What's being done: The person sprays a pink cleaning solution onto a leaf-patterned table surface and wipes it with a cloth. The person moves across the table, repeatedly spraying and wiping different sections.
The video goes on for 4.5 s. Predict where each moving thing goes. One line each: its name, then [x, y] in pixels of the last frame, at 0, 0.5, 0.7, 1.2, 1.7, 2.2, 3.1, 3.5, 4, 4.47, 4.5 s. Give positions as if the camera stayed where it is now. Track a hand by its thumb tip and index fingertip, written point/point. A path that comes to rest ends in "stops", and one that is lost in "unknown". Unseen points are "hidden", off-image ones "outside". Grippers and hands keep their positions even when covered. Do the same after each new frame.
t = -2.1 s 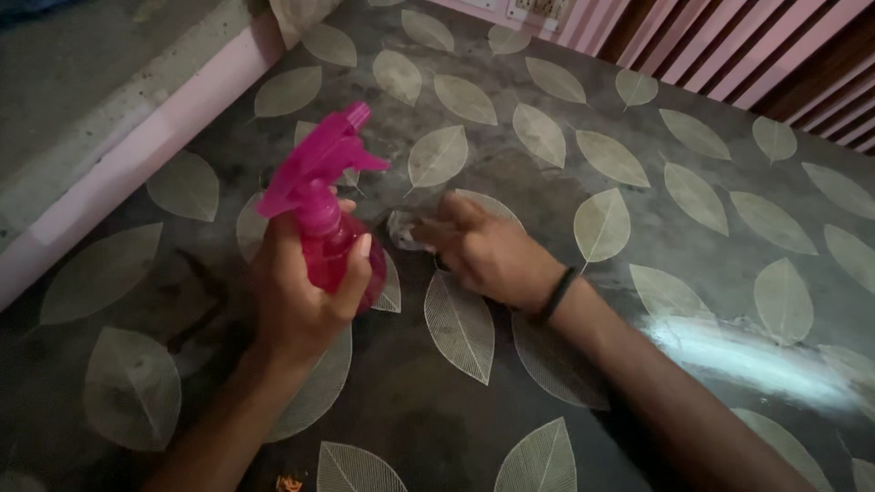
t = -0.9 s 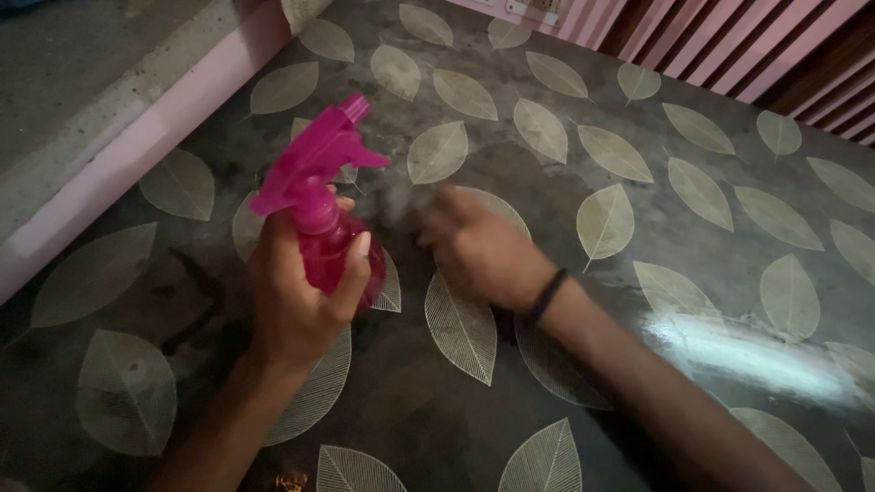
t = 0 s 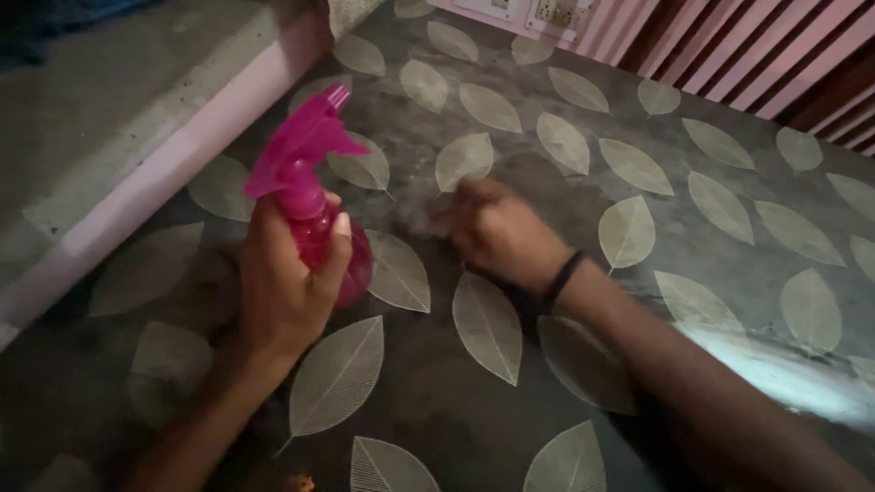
pink spray bottle: [309, 205] [283, 204] [282, 199] stops
small gray cloth: [420, 215] [367, 227] [416, 190] [370, 231] [427, 178] [479, 144] [378, 203] [464, 140] [355, 204] [403, 155] [387, 164]
left hand: [343, 223]/[316, 191] [321, 218]/[289, 185] stops
right hand: [460, 239]/[437, 221] [407, 265]/[382, 237] [456, 227]/[430, 204] [418, 264]/[388, 237] [440, 205]/[434, 189] [491, 161]/[481, 151] [400, 222]/[379, 195] [478, 166]/[466, 152] [377, 238]/[344, 205] [420, 186]/[416, 171] [408, 199]/[399, 180]

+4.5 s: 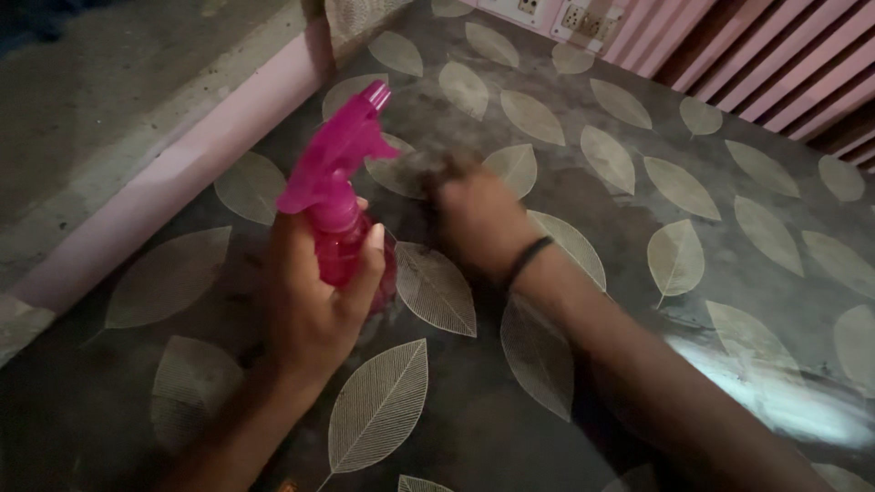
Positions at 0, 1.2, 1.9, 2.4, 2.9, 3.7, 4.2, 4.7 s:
pink spray bottle: [339, 208] [247, 174] [245, 175] [248, 174] [246, 174] [236, 174] stops
small gray cloth: [427, 174] [464, 191] [353, 304] [358, 263] [412, 177] [400, 167] [417, 151] [379, 174]
left hand: [379, 234]/[346, 194] [291, 188]/[252, 162] [290, 193]/[253, 161] [292, 192]/[255, 158] [295, 191]/[253, 159] [282, 188]/[248, 172] stops
right hand: [447, 212]/[437, 192] [483, 233]/[465, 212] [417, 312]/[369, 296] [409, 300]/[371, 261] [443, 201]/[421, 180] [430, 207]/[433, 195] [441, 183]/[434, 167] [406, 202]/[375, 176]

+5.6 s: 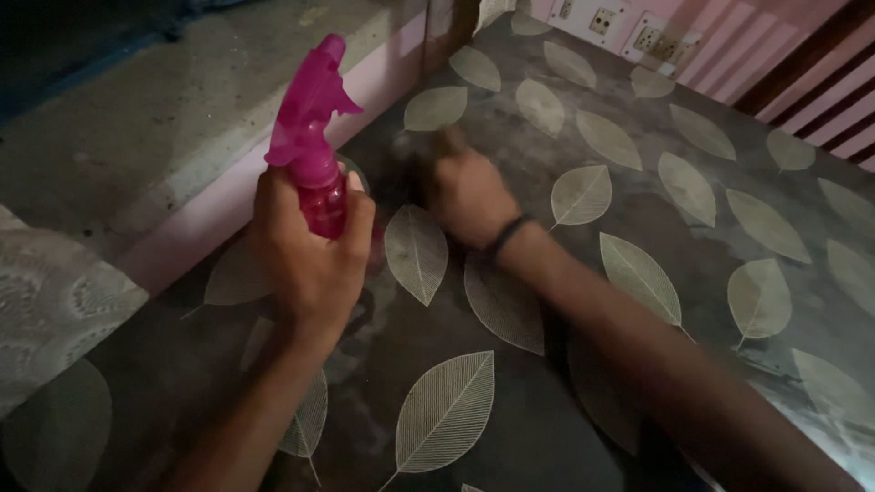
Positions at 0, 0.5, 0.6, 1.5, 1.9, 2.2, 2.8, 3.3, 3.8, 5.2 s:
pink spray bottle: [320, 164] [318, 167] [319, 166] [324, 166] [323, 167] [324, 168] [321, 168] [344, 175] [423, 193] [526, 195]
small gray cloth: [407, 146] [484, 127] [453, 146] [396, 140] [347, 130] [416, 104] [460, 128] [622, 159] [710, 194] [767, 215]
left hand: [358, 184]/[320, 157] [357, 180]/[318, 151] [357, 180]/[318, 150] [359, 182]/[315, 146] [363, 185]/[322, 155] [362, 186]/[328, 161] [362, 185]/[322, 155] [388, 101]/[392, 95] [577, 171]/[501, 191] [684, 181]/[612, 163]
right hand: [428, 189]/[432, 184] [496, 161]/[489, 143] [477, 185]/[470, 167] [419, 159]/[396, 140] [352, 183]/[337, 167] [423, 125]/[411, 113] [470, 158]/[463, 148] [643, 178]/[623, 164] [725, 212]/[707, 197] [785, 232]/[771, 219]

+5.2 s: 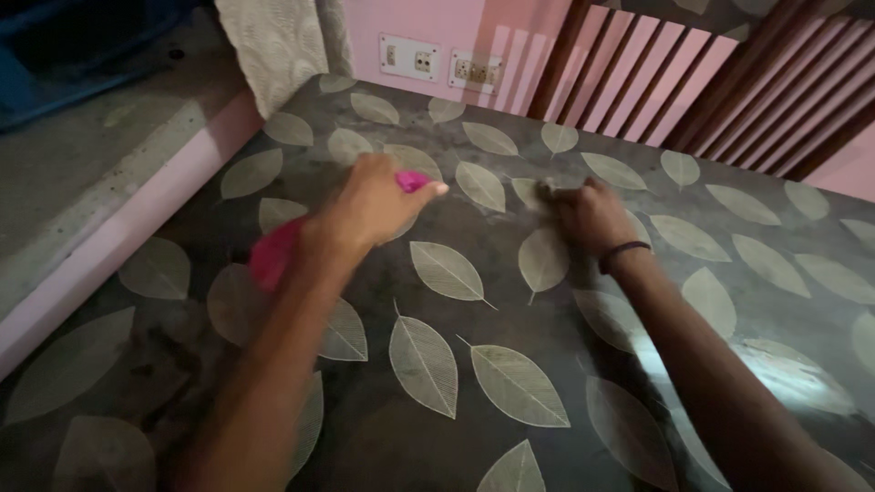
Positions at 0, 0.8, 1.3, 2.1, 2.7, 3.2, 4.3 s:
pink spray bottle: [328, 230] [375, 190] [362, 180] stops
small gray cloth: [547, 193] [544, 207] [498, 198] [505, 181] [407, 203] [454, 164] [388, 166]
left hand: [443, 187]/[396, 185] [397, 119]/[401, 136] [394, 199]/[360, 167] [392, 204]/[360, 177] stops
right hand: [561, 203]/[552, 195] [549, 226]/[543, 214] [514, 216]/[503, 208] [513, 200]/[506, 188] [423, 226]/[415, 210] [454, 175]/[458, 176] [387, 183]/[387, 180]

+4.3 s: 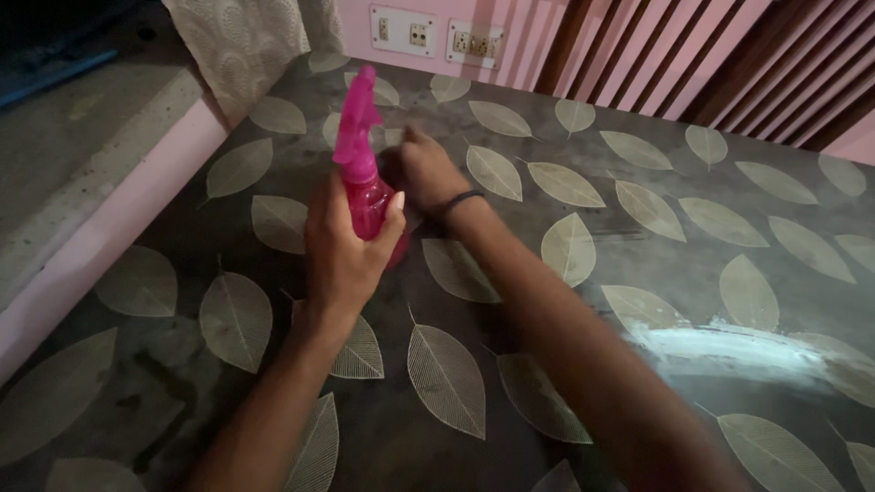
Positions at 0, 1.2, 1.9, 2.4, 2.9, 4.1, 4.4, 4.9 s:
pink spray bottle: [366, 172] [362, 170] [382, 180] [476, 261] [537, 293] [627, 238] [632, 238] [633, 235]
small gray cloth: [390, 153] [546, 150] [603, 186] [634, 249] [756, 248] [735, 263] [687, 270] [722, 234]
left hand: [402, 200]/[363, 170] [398, 199]/[357, 161] [415, 98]/[418, 108] [576, 204]/[541, 221] [688, 274]/[610, 294] [689, 174]/[686, 190] stops
right hand: [389, 172]/[389, 168] [549, 172]/[543, 162] [604, 209]/[591, 196] [649, 271]/[633, 258] [792, 270]/[774, 254] [755, 287]/[733, 269] [693, 303]/[674, 279] [735, 255]/[708, 238]

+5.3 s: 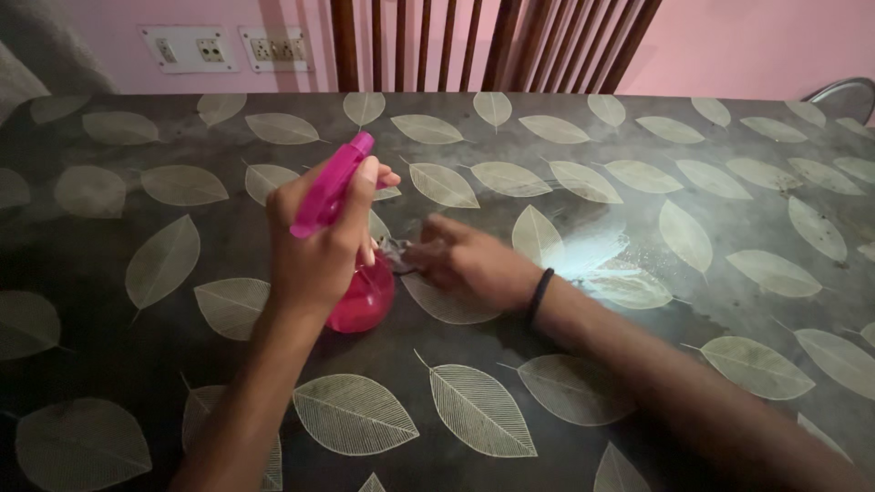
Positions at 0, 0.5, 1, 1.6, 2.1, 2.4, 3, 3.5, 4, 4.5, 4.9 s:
pink spray bottle: [347, 238] [347, 236] [347, 237] [344, 237] [346, 238] [342, 237] [344, 239] [357, 241] [494, 297] [550, 283] [560, 255]
small gray cloth: [396, 254] [417, 215] [491, 172] [459, 162] [479, 156] [489, 153] [542, 174] [593, 194] [685, 261] [697, 266] [596, 267]
left hand: [369, 166]/[387, 177] [371, 166]/[388, 176] [372, 165]/[389, 173] [372, 165]/[390, 171] [372, 167]/[387, 167] [369, 163]/[390, 172] [374, 167]/[389, 169] [385, 160]/[403, 185] [596, 239]/[548, 273] [641, 204]/[593, 254] [610, 182]/[605, 206]
right hand: [433, 275]/[402, 251] [434, 241]/[410, 225] [503, 182]/[491, 173] [470, 171]/[460, 165] [376, 177]/[377, 172] [495, 156]/[499, 158] [378, 179]/[379, 168] [606, 207]/[598, 197] [706, 287]/[690, 271] [715, 285]/[703, 271] [616, 306]/[591, 276]

